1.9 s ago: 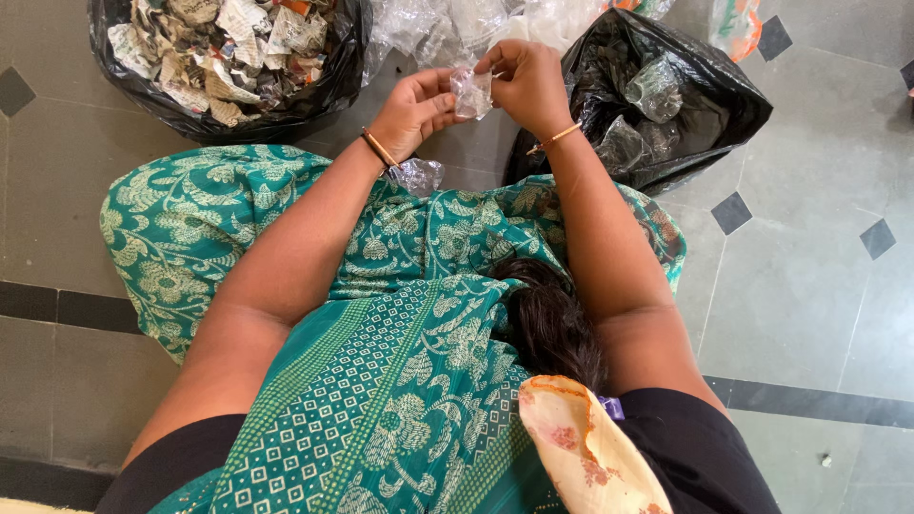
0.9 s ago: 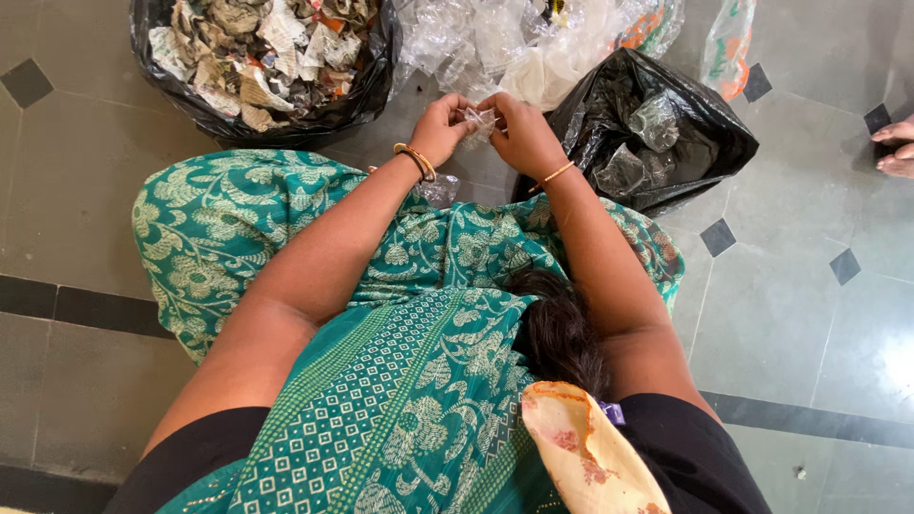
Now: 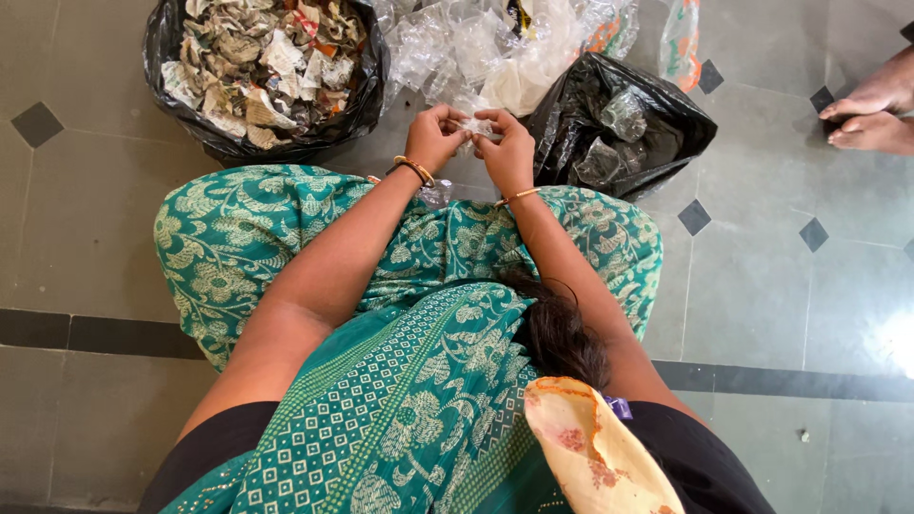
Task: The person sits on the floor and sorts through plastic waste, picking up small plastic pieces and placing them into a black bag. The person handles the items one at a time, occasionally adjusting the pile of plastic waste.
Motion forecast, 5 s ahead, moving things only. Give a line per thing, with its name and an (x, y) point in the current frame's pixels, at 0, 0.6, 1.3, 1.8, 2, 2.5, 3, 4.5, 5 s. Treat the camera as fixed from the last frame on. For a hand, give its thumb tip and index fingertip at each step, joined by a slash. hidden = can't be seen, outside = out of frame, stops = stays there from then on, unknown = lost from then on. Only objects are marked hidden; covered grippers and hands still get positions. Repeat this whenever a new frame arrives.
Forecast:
small clear plastic wrapper: (476, 130) (472, 132) (512, 124) (624, 105) (624, 109) (633, 122) hidden hidden hidden
crushed clear plastic cup: (436, 193) (436, 193) (447, 183) (454, 177) (455, 155) (451, 144) (449, 140) (476, 140) (475, 141)
left hand: (467, 131)/(464, 121) (476, 149)/(472, 124) (446, 188)/(455, 179) (444, 187)/(435, 165) (454, 169)/(438, 141) (454, 151)/(432, 129) (440, 127)/(435, 126) (461, 146)/(453, 122) (463, 148)/(455, 124)
right hand: (476, 136)/(478, 116) (483, 138)/(483, 120) (519, 119)/(523, 108) (631, 108)/(619, 104) (639, 113)/(621, 109) (658, 124)/(617, 130) (500, 132)/(502, 125) (474, 142)/(480, 122) (475, 144)/(481, 128)

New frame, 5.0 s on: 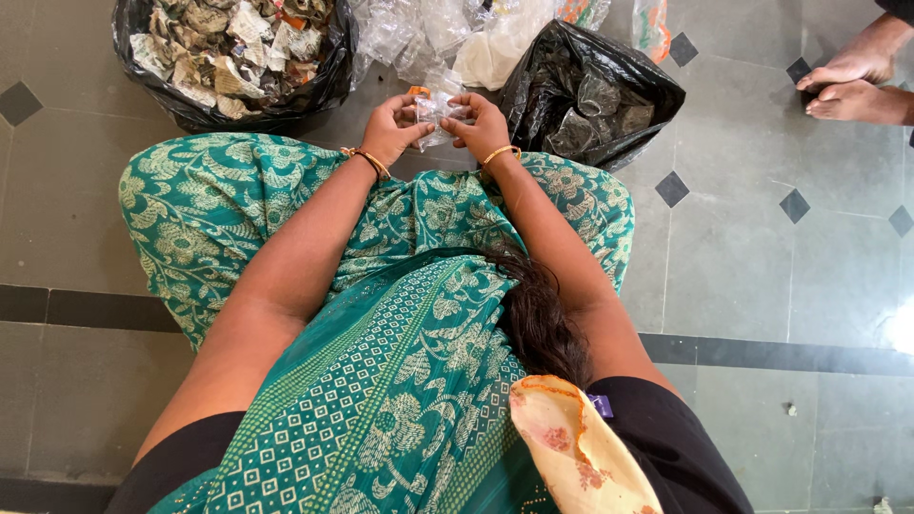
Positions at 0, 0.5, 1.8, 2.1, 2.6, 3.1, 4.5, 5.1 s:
crushed clear plastic cup: (436, 117) (432, 121) (423, 117) (438, 97) (440, 104) (444, 109) (437, 104) (432, 103)
left hand: (431, 125)/(423, 100) (427, 125)/(421, 105) (417, 116)/(417, 117) (426, 107)/(430, 98) (433, 118)/(433, 102) (435, 119)/(438, 94) (431, 104)/(418, 108) (430, 100)/(422, 112)
right hand: (443, 121)/(451, 104) (444, 123)/(449, 114) (428, 137)/(435, 114) (435, 114)/(443, 80) (447, 110)/(439, 91) (450, 111)/(444, 103) (438, 114)/(437, 91) (435, 106)/(440, 94)

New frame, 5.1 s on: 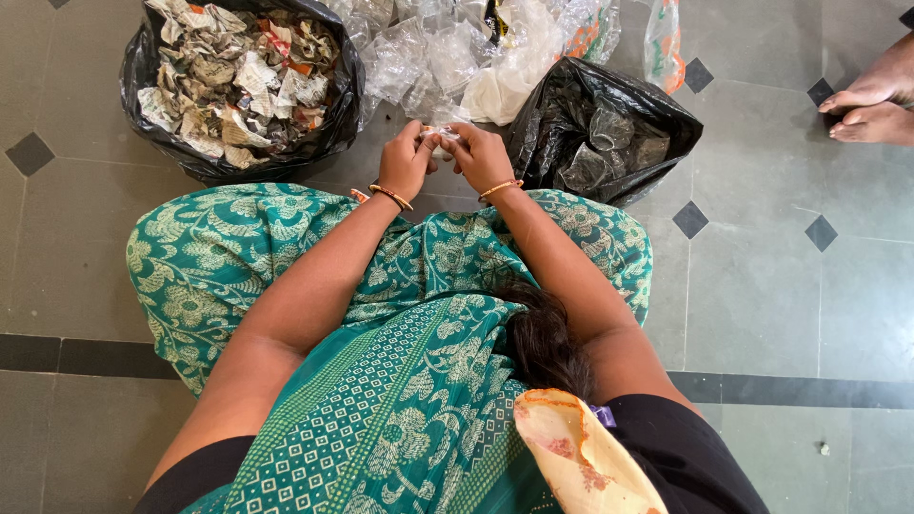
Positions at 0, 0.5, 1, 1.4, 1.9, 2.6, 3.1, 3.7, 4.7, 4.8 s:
crushed clear plastic cup: (440, 136) (442, 138) (442, 140) (448, 132) (559, 104) (557, 129) hidden hidden (566, 157) (566, 157)
right hand: (442, 139)/(447, 127) (448, 135)/(451, 133) (451, 135)/(455, 136) (459, 128)/(462, 122) (570, 100)/(577, 89) (562, 125)/(569, 109) (550, 148)/(563, 143) (525, 124)/(530, 109) (464, 153)/(457, 142) (459, 146)/(455, 137)

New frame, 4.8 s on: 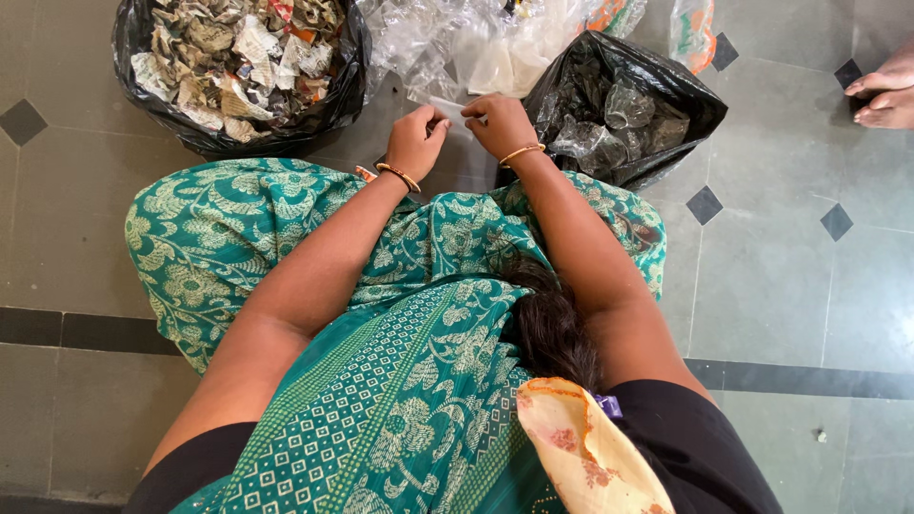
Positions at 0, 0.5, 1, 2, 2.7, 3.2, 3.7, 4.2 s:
small translucent plastic pouch: (450, 110) (451, 108) (452, 110) (444, 113) (438, 125) (445, 120) stops
left hand: (447, 121)/(443, 123) (441, 116)/(440, 107) (436, 115)/(439, 113) (426, 109)/(428, 102) (426, 110)/(425, 100) (427, 105)/(439, 110) (439, 112)/(436, 107) (441, 112)/(436, 106)
right hand: (469, 124)/(465, 113) (452, 132)/(445, 125) (447, 147)/(439, 136) (460, 115)/(467, 121) (448, 142)/(440, 92) (453, 126)/(457, 115) (449, 124)/(448, 118) (462, 111)/(455, 105)

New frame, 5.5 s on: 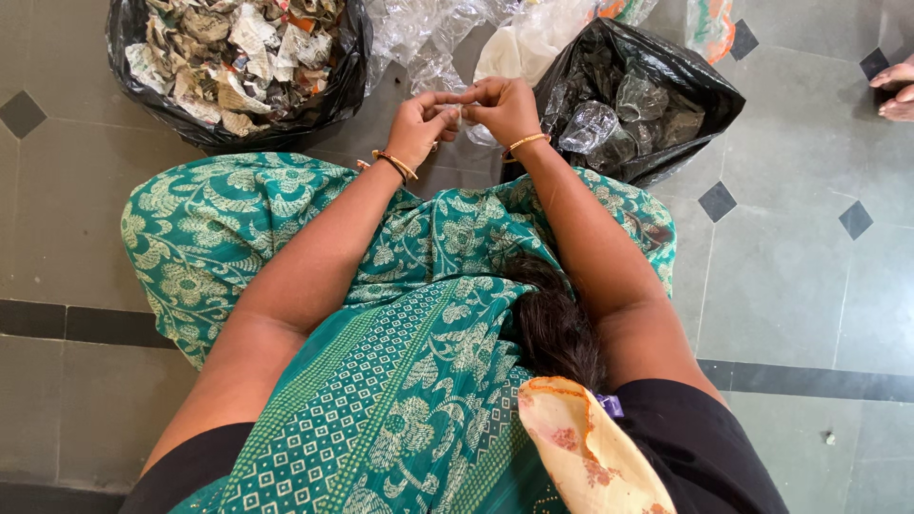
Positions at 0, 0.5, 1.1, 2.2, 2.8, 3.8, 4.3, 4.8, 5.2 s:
small translucent plastic pouch: (457, 110) (456, 109) (452, 107) (586, 51) (621, 61) (622, 86) stops
clear plastic film piece: hidden hidden hidden hidden hidden (480, 85) (482, 88) (502, 58) (450, 81)
crumpled clear plastic cup: (481, 134) (481, 134) (481, 134) (481, 134) (481, 134) (465, 108) (463, 112) (460, 137) (460, 137)
left hand: (455, 110)/(459, 102) (446, 107)/(450, 106) (454, 112)/(454, 117) (464, 120)/(464, 131) (462, 131)/(465, 131) (457, 131)/(459, 127) (448, 120)/(447, 115) (453, 120)/(454, 115) (460, 114)/(435, 68)
right hand: (464, 110)/(461, 100) (457, 121)/(451, 98) (456, 110)/(457, 99) (603, 49)/(603, 37) (624, 60)/(627, 44) (496, 80)/(500, 81) (507, 63)/(503, 77) (545, 33)/(537, 42) (484, 68)/(480, 74)

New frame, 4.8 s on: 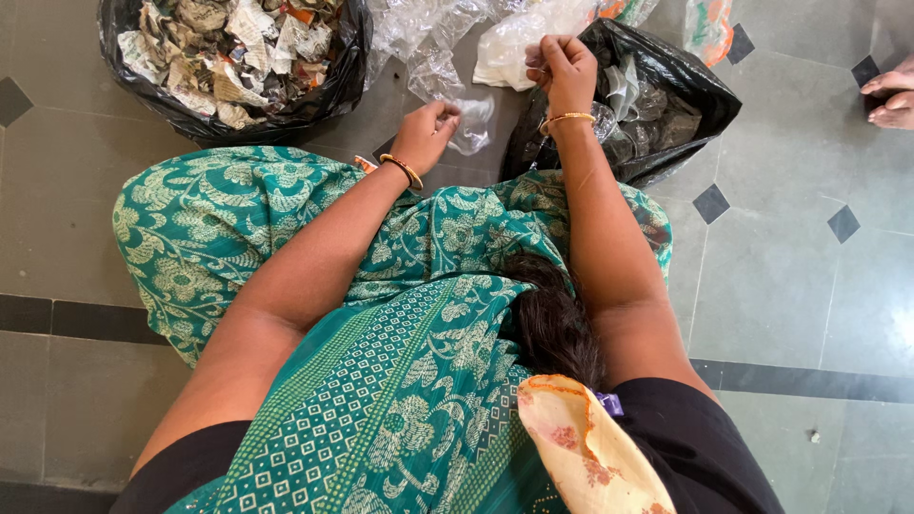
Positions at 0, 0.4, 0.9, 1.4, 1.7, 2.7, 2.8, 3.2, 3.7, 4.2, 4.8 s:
clear plastic film piece: (507, 60) (454, 81) (451, 86) (455, 96) (474, 100) (451, 97) (447, 101) (452, 101) (466, 109) (471, 109) (458, 111)
left hand: (456, 120)/(457, 115) (463, 115)/(440, 67) (450, 99)/(445, 83) (450, 103)/(448, 94) (453, 116)/(471, 98) (450, 104)/(447, 104) (446, 107)/(438, 112) (448, 112)/(441, 110) (468, 132)/(457, 95) (473, 137)/(461, 101) (462, 117)/(443, 114)
right hand: (550, 36)/(542, 45) (488, 69)/(485, 75) (469, 96)/(484, 38) (464, 100)/(466, 77) (493, 83)/(491, 75) (471, 104)/(458, 85) (458, 118)/(456, 90) (462, 108)/(456, 91) (477, 100)/(471, 89) (484, 108)/(480, 94) (470, 119)/(456, 101)

